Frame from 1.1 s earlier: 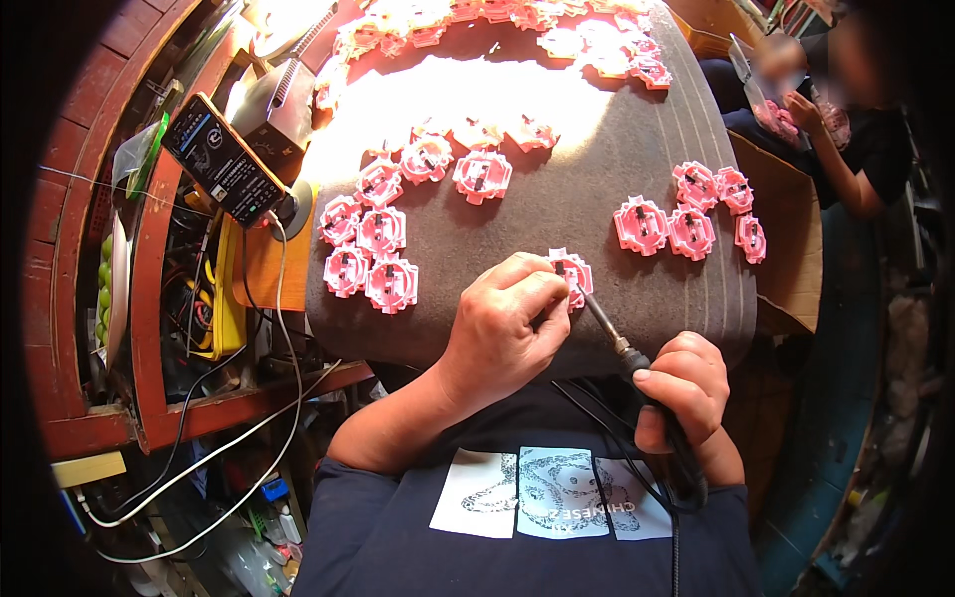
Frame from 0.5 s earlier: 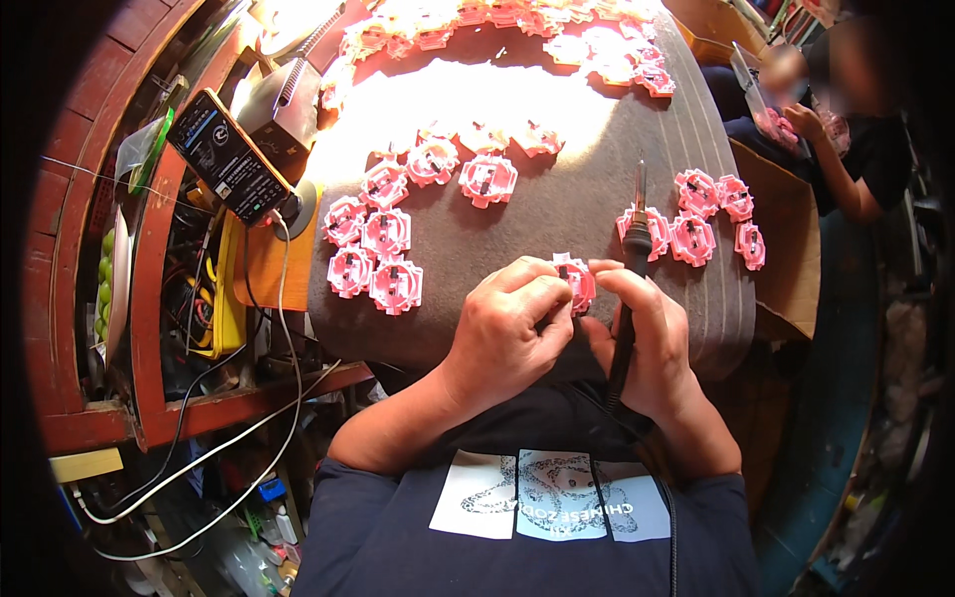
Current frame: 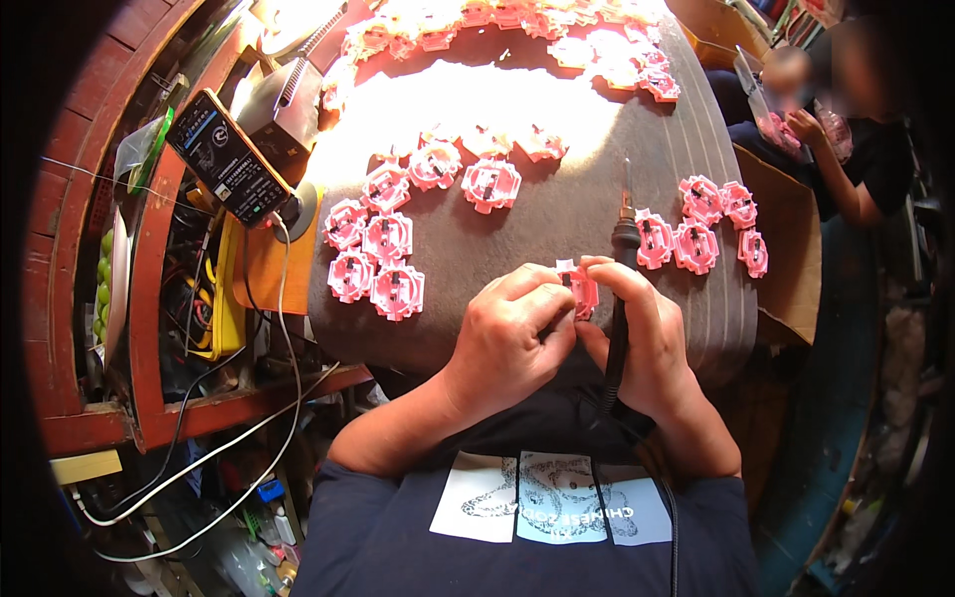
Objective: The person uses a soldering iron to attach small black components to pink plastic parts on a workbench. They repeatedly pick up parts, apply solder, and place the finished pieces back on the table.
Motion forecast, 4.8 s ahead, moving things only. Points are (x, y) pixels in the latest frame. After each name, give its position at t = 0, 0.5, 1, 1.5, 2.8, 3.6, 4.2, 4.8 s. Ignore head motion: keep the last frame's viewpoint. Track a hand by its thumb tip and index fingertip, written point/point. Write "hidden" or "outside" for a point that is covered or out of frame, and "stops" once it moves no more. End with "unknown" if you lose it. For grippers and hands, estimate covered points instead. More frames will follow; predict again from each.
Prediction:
black soldering iron: (625, 239) (627, 243) (626, 241) (646, 229) (625, 244) (628, 245) (626, 279) (646, 301)
pink plastic part: (579, 290) (576, 284) (582, 289) (590, 279) (615, 252) stops
pink plastic part: (491, 184) (491, 184) (491, 184) (495, 183) (556, 291) (574, 282) stops
left hand: (565, 314)/(571, 303) (566, 314)/(574, 304) (565, 313)/(571, 303) (495, 226)/(493, 184) (553, 330)/(560, 286) (567, 318)/(581, 298) (569, 312)/(575, 296) (563, 314)/(568, 303)
right hand: (580, 324)/(594, 266) (577, 326)/(595, 271) (578, 326)/(594, 270) (596, 301)/(612, 248) (591, 312)/(587, 279) (588, 313)/(591, 279) (582, 337)/(588, 315) (624, 400)/(647, 320)

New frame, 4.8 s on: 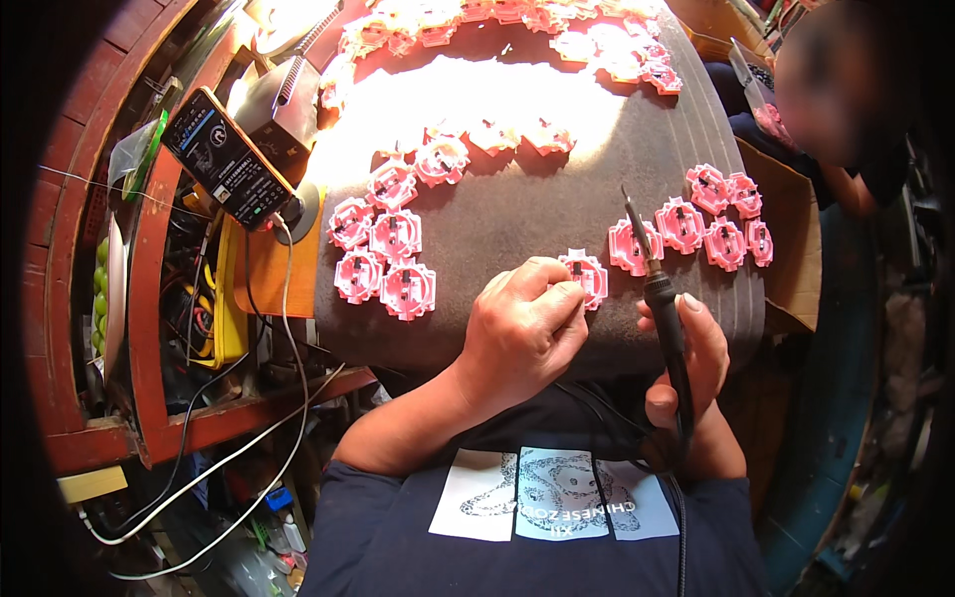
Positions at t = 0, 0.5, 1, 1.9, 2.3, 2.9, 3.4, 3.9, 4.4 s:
black soldering iron: (660, 291) (644, 365) (644, 366) (582, 75) (613, 64) (678, 264) (655, 261) (656, 242) (649, 276)
pink plastic part: (583, 279) (581, 278) (581, 278) (582, 278) (582, 276) (600, 227) (593, 222) stops
pink plastic part: (549, 136) (549, 136) (549, 136) (549, 136) (590, 141) (618, 314) (598, 285) (599, 279) (596, 275)
left hand: (574, 308)/(579, 297) (572, 308)/(577, 297) (573, 308)/(579, 297) (575, 307)/(581, 292) (578, 310)/(581, 293) (592, 254)/(597, 238) (581, 333)/(600, 301) (590, 322)/(610, 292) (590, 309)/(604, 290)
right hand: (642, 391)/(661, 311) (644, 400)/(645, 379) (646, 399)/(648, 380) (567, 162)/(565, 102) (586, 158)/(597, 100) (611, 341)/(640, 299) (606, 323)/(618, 294) (612, 311)/(624, 283) (604, 330)/(614, 318)

